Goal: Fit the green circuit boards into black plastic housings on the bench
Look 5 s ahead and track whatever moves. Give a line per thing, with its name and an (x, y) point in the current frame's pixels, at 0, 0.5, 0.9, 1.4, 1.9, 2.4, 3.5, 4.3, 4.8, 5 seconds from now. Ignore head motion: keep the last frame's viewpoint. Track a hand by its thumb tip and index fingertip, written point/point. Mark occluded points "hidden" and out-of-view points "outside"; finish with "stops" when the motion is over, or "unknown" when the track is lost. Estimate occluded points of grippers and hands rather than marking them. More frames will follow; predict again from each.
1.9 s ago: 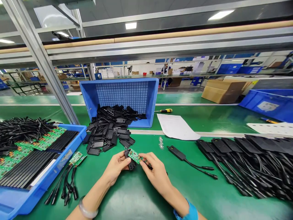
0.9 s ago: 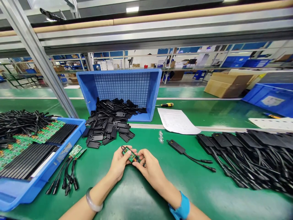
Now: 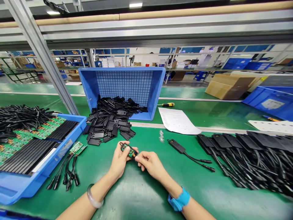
green circuit board with cables: (129, 151) (129, 150) (132, 152) (134, 156) (130, 151) (129, 149) (131, 149) hidden hidden hidden
black plastic housing base: (129, 151) (129, 150) (132, 152) (134, 156) (130, 152) (130, 149) (132, 149) (136, 154) (137, 154) (137, 149)
black plastic housing cover: hidden hidden hidden hidden hidden hidden (136, 136) (137, 153) (137, 153) (138, 148)
left hand: (131, 146)/(128, 143) (132, 147)/(129, 144) (137, 152)/(135, 154) (136, 158)/(137, 159) (135, 151)/(133, 152) (134, 152)/(133, 147) (139, 158)/(135, 150) (144, 161)/(142, 152) (144, 161)/(142, 154) (144, 165)/(139, 144)
right hand: (134, 157)/(138, 164) (135, 155)/(139, 163) (138, 153)/(136, 156) (138, 153)/(137, 155) (153, 141)/(153, 143) (134, 125)/(133, 126) (138, 130)/(139, 130) (141, 145)/(142, 145) (140, 145)/(140, 152) (135, 153)/(136, 145)

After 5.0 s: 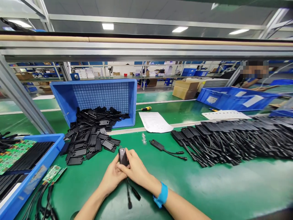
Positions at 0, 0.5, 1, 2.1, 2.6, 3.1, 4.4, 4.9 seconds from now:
black plastic housing base: (123, 158) (151, 148) (153, 149) stops
black plastic housing cover: (123, 156) (151, 147) (153, 149) stops
green circuit board with cables: (59, 175) (59, 175) hidden (123, 148) (119, 155) (118, 158) (115, 161) (114, 161)
black plastic housing base: hidden hidden hidden (89, 155) (117, 158) (117, 159) (114, 161) (114, 160)
left hand: (130, 172)/(125, 152) (130, 175)/(125, 154) (80, 171)/(84, 163) (86, 160)/(85, 163) (123, 161)/(117, 150) (122, 163)/(117, 153) (118, 156)/(115, 156) (118, 157)/(115, 155)
right hand: (121, 162)/(122, 154) (159, 150)/(155, 141) (137, 159)/(133, 152) (125, 156)/(123, 162) (131, 157)/(124, 150) (127, 158)/(125, 157) (121, 167)/(125, 172) (122, 165)/(123, 172)

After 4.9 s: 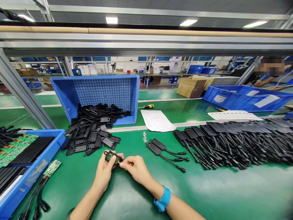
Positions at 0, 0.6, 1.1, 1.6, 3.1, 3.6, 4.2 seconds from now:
green circuit board with cables: (114, 158) (114, 158) (119, 164) (119, 164) (116, 158) (116, 156) (119, 156)
black plastic housing base: (113, 158) (114, 159) (119, 165) (118, 165) (113, 159) (114, 157) (117, 159)
black plastic housing cover: hidden hidden hidden hidden hidden (102, 121) (122, 158)
left hand: (117, 155)/(114, 153) (118, 154)/(117, 152) (125, 166)/(127, 167) (124, 167)/(126, 168) (123, 159)/(121, 155) (123, 160)/(120, 154) (127, 167)/(125, 159)
right hand: (120, 164)/(122, 170) (120, 163)/(124, 170) (123, 161)/(121, 162) (122, 161)/(121, 163) (111, 131)/(110, 133) (100, 125)/(102, 126) (126, 150)/(127, 149)

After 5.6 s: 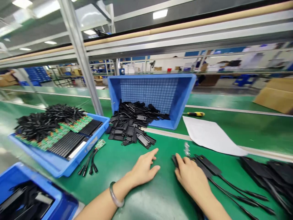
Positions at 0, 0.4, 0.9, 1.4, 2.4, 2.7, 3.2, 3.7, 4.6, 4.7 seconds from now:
black plastic housing base: (176, 161) (191, 167) stops
black plastic housing cover: (176, 161) (191, 166) stops
green circuit board with cables: (100, 144) (100, 146) (161, 153) (163, 146) (154, 156) (152, 157) (151, 157) stops
black plastic housing base: (144, 140) (144, 140) (144, 140) (148, 143) (152, 156) (151, 157) (151, 157) stops
left hand: (159, 168)/(159, 150) (99, 147)/(99, 145) (140, 150)/(145, 145) (145, 148)/(150, 140) (156, 157)/(156, 148) (155, 153)/(153, 150) stops
right hand: (180, 166)/(176, 155) (170, 167)/(165, 161) (162, 161)/(156, 155) (173, 160)/(165, 153) (166, 166)/(157, 161) (163, 168)/(158, 163) (157, 166)/(160, 175) (158, 163)/(157, 175) (156, 161)/(163, 174) (156, 161)/(162, 174)

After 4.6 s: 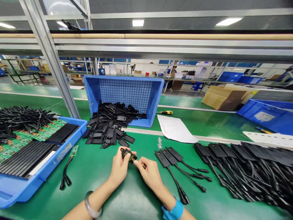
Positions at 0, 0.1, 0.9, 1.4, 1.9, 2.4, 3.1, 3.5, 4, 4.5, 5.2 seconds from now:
green circuit board with cables: (129, 155) (128, 154) (132, 162) (131, 161) (129, 157) (128, 155) (130, 153) hidden hidden hidden hidden
black plastic housing base: (129, 155) (128, 154) (132, 162) (131, 161) (129, 157) (127, 155) (129, 154) (134, 159) (136, 161) (142, 155) (158, 160)
black plastic housing cover: hidden hidden hidden hidden hidden (119, 132) (134, 139) (135, 157) (136, 160) (142, 154) (158, 159)
left hand: (132, 153)/(130, 151) (131, 151)/(129, 150) (135, 166)/(137, 169) (135, 163)/(135, 165) (135, 156)/(133, 157) (133, 152)/(132, 155) (138, 161)/(135, 154) (142, 173)/(140, 156) (143, 170)/(142, 161) (143, 178)/(140, 152) (68, 163)/(72, 155)
right hand: (134, 159)/(140, 170) (133, 159)/(139, 170) (136, 161)/(134, 162) (138, 156)/(138, 161) (149, 136)/(147, 138) (123, 127)/(122, 127) (136, 134)/(134, 135) (138, 155)/(138, 150) (141, 150)/(139, 160) (143, 159)/(142, 147) (132, 173)/(128, 168)

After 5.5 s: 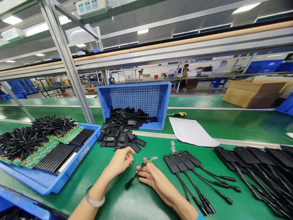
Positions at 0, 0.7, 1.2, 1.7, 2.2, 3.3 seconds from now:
green circuit board with cables: (152, 159) (146, 158) (143, 159) (141, 162) (138, 160) (142, 161)
black plastic housing base: (135, 147) (140, 158) (140, 159) (140, 160) (138, 158) (141, 161)
left hand: (130, 158)/(134, 155) (146, 166)/(142, 151) (147, 166)/(145, 154) (144, 156)/(143, 155) (141, 154)/(139, 154) (146, 162)/(147, 161)
right hand: (147, 163)/(140, 160) (156, 163)/(146, 154) (152, 164)/(145, 157) (148, 168)/(141, 160) (144, 167)/(148, 177) (148, 164)/(145, 166)

